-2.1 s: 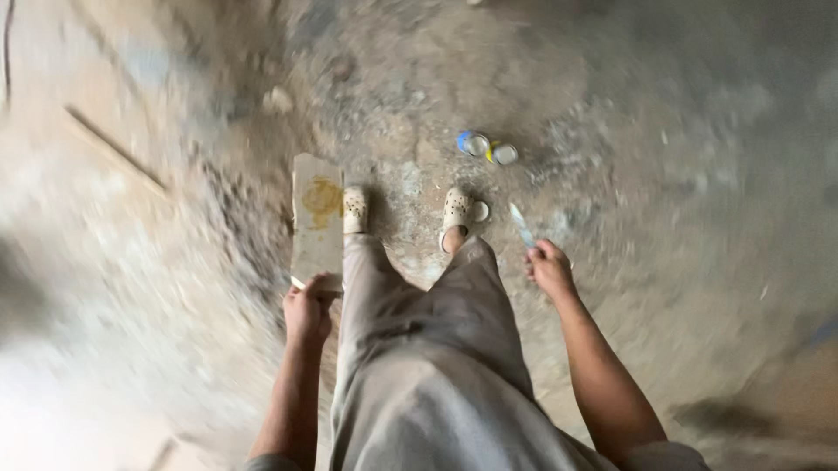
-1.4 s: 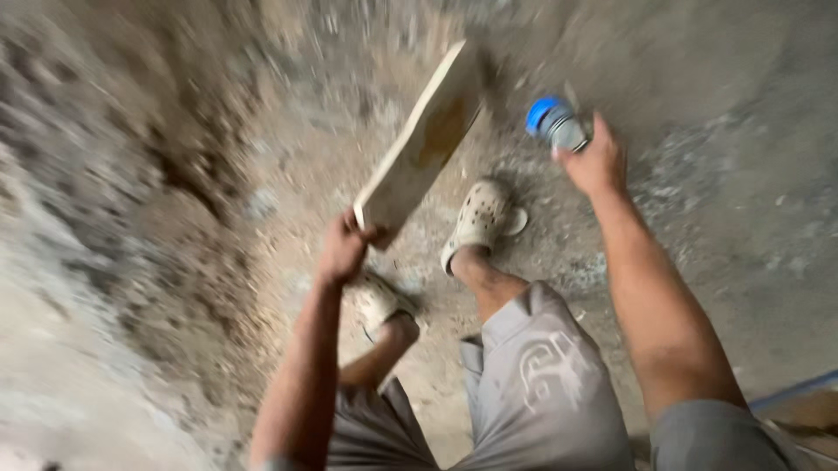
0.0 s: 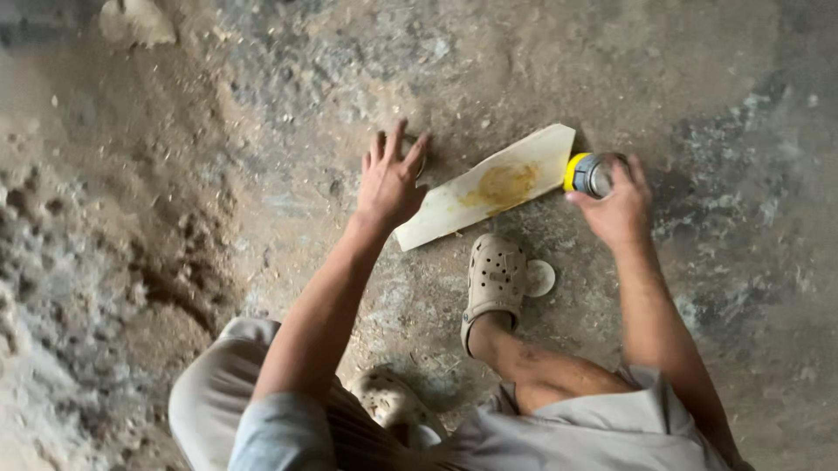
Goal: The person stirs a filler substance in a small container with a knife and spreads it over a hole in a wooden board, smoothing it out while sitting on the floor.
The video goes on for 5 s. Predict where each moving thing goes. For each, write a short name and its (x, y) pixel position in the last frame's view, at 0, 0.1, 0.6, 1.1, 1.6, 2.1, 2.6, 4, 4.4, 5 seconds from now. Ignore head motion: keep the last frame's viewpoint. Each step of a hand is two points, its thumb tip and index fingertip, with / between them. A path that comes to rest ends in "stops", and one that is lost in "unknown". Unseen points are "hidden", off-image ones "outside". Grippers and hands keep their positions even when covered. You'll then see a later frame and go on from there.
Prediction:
knife with black handle: hidden (607, 154) (564, 173) (524, 191) (487, 208) (456, 208) (436, 208) (423, 180) (436, 160) (427, 158)
small blue can: (411, 160) (412, 152) (244, 189) (233, 179) (223, 189) stops
small yellow can: (589, 174) (594, 173) (519, 161) (376, 183) (379, 189) (370, 187) (373, 186) (371, 190) (373, 185) (365, 190)
round metal can lid: (604, 177) (607, 176) (543, 162) (374, 184) (377, 190) (367, 188) (370, 188) (368, 192) (370, 186) (366, 192)
left hand: (421, 180)/(422, 130) (416, 170)/(421, 139) (251, 200)/(216, 160) (289, 175)/(280, 145) (390, 213)/(386, 172) (381, 217)/(362, 167) (375, 218)/(364, 168) (376, 221)/(374, 171) (367, 201)/(377, 177) (365, 208)/(369, 180)
right hand: (575, 193)/(610, 158) (579, 192)/(625, 149) (514, 195)/(545, 144) (403, 205)/(394, 162) (471, 247)/(474, 233) (464, 238)/(458, 229) (452, 232)/(450, 231) (414, 208)/(416, 198) (416, 189)/(429, 182) (401, 181)/(407, 176)

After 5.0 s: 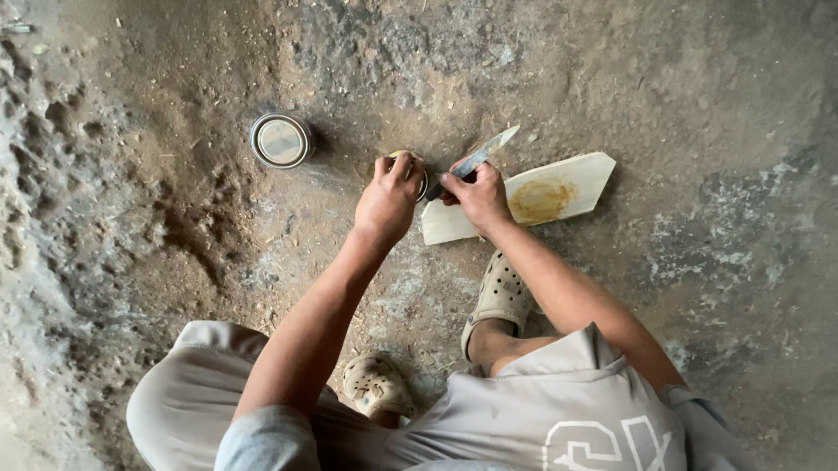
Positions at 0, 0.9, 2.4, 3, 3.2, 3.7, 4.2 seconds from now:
knife with black handle: (474, 160) (471, 169) (555, 223) (573, 237) (570, 231) (565, 234) (572, 231)
small yellow can: (409, 177) (408, 177) (407, 176) (407, 176) (415, 172) (428, 102) (427, 97)
round metal can lid: (409, 179) (408, 180) (296, 126) (332, 114) stops
left hand: (406, 194)/(416, 169) (403, 196)/(419, 162) (330, 142)/(265, 89) (379, 146)/(363, 93) (414, 190)/(444, 139) (429, 135)/(442, 75) (444, 232)/(453, 186)
right hand: (444, 176)/(451, 173) (439, 181)/(447, 179) (523, 232)/(525, 233) (544, 250)/(548, 248) (545, 246)/(547, 246) (554, 255)/(554, 254) (574, 256)/(566, 256)

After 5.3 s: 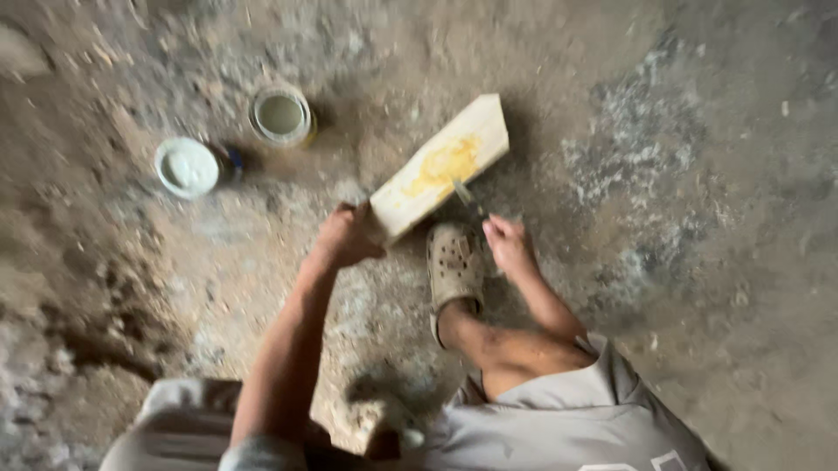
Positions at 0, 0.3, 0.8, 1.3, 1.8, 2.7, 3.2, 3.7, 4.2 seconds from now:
knife with black handle: (475, 209) (487, 214) (474, 210) (455, 214) (446, 197) (378, 197) stops
small yellow can: (283, 116) (283, 116) (283, 116) (290, 117) (317, 178) (341, 179) stops
left hand: (380, 257)/(365, 202) (384, 252)/(364, 199) (349, 169)/(343, 128) (302, 132)/(267, 75) (338, 207)/(291, 153) (365, 220)/(335, 167) stops
right hand: (486, 224)/(491, 216) (497, 236)/(494, 231) (482, 226)/(481, 221) (468, 228)/(471, 217) (461, 217)/(456, 207) (402, 209)/(389, 189) (404, 208)/(387, 190) (402, 206)/(385, 194) (401, 212)/(386, 198)

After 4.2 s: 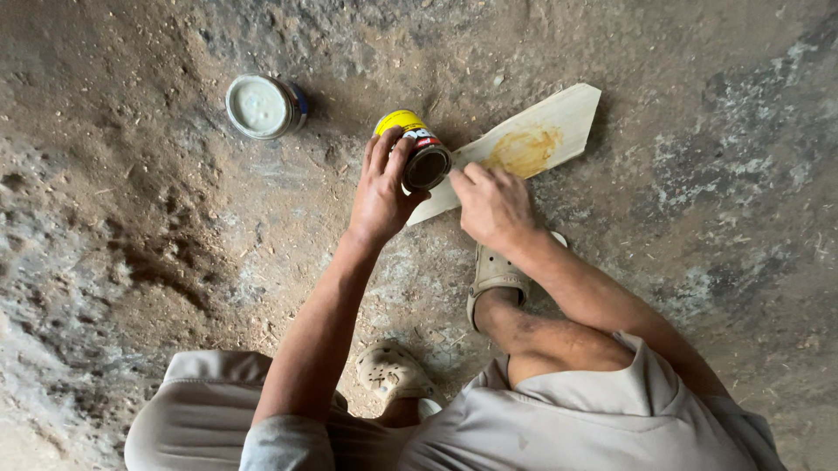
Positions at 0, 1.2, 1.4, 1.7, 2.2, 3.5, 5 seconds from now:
knife with black handle: (450, 170) (451, 181) (447, 174) (439, 176) (433, 176) (431, 180) (425, 188)
small yellow can: (414, 149) (410, 149) (402, 147) (396, 149) (386, 146) (387, 153) (393, 147)
left hand: (423, 199)/(411, 137) (424, 192)/(399, 134) (422, 190)/(381, 130) (417, 190)/(372, 130) (410, 186)/(371, 135) (407, 196)/(365, 136) (409, 189)/(368, 130)
right hand: (469, 194)/(456, 176) (454, 186)/(451, 175) (461, 184)/(458, 172) (457, 187)/(456, 174) (450, 199)/(451, 179) (450, 195)/(445, 181) (451, 204)/(438, 194)

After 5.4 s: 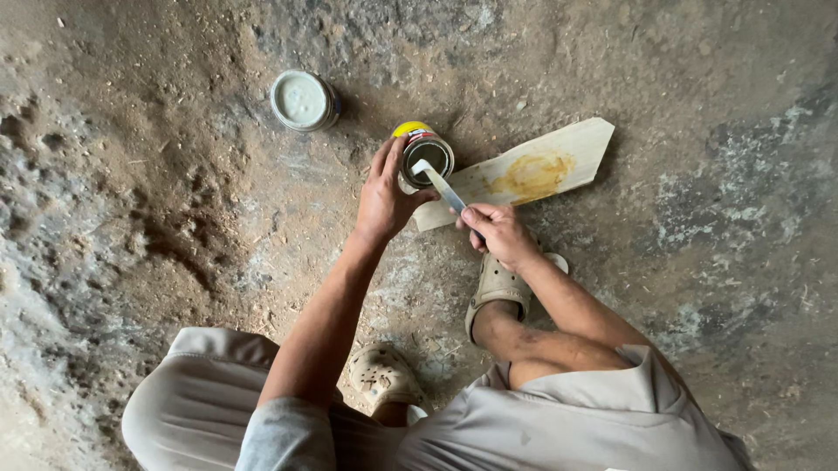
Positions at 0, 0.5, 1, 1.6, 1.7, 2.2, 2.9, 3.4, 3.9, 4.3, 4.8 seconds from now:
right hand: (467, 214)/(455, 211) (462, 217)/(460, 200) (459, 214)/(449, 216) (468, 210)/(463, 201) (463, 213)/(458, 204) (465, 214)/(452, 211) (454, 220)/(450, 196) (459, 207)/(443, 215) (474, 203)/(453, 210) (467, 210)/(453, 201) (449, 224)/(446, 215)

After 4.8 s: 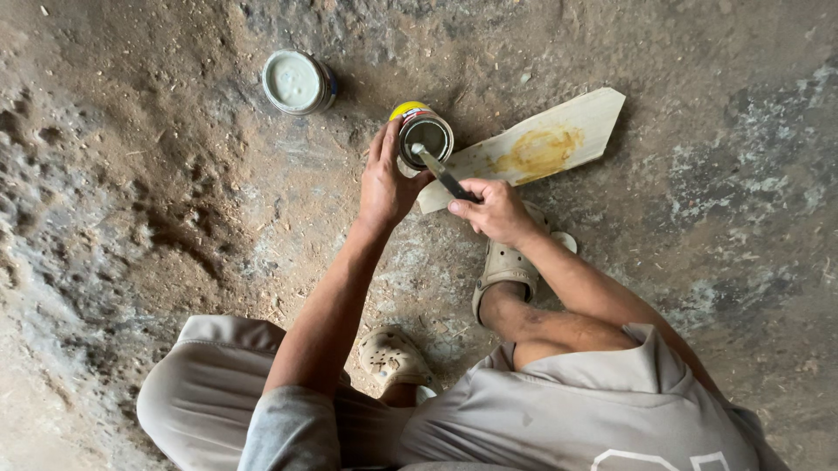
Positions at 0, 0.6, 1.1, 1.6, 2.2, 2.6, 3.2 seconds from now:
knife with black handle: (448, 179) (459, 167) (463, 161) (470, 168) (560, 179) stops
small yellow can: (422, 135) (422, 136) (420, 136) (422, 136) (421, 119) stops
round metal can lid: (291, 80) (291, 80) (291, 80) (291, 80) (291, 80) (294, 75) (370, 90)
left hand: (433, 174)/(396, 116) (439, 177)/(395, 116) (438, 176)/(394, 116) (439, 178)/(395, 117) (405, 136)/(391, 81) (319, 95)/(259, 19) (395, 112)/(372, 54)
right hand: (451, 206)/(448, 197) (471, 195)/(457, 185) (484, 181)/(473, 171) (487, 178)/(478, 183) (577, 192)/(578, 186) (573, 200)/(575, 181) (580, 203)/(578, 187)

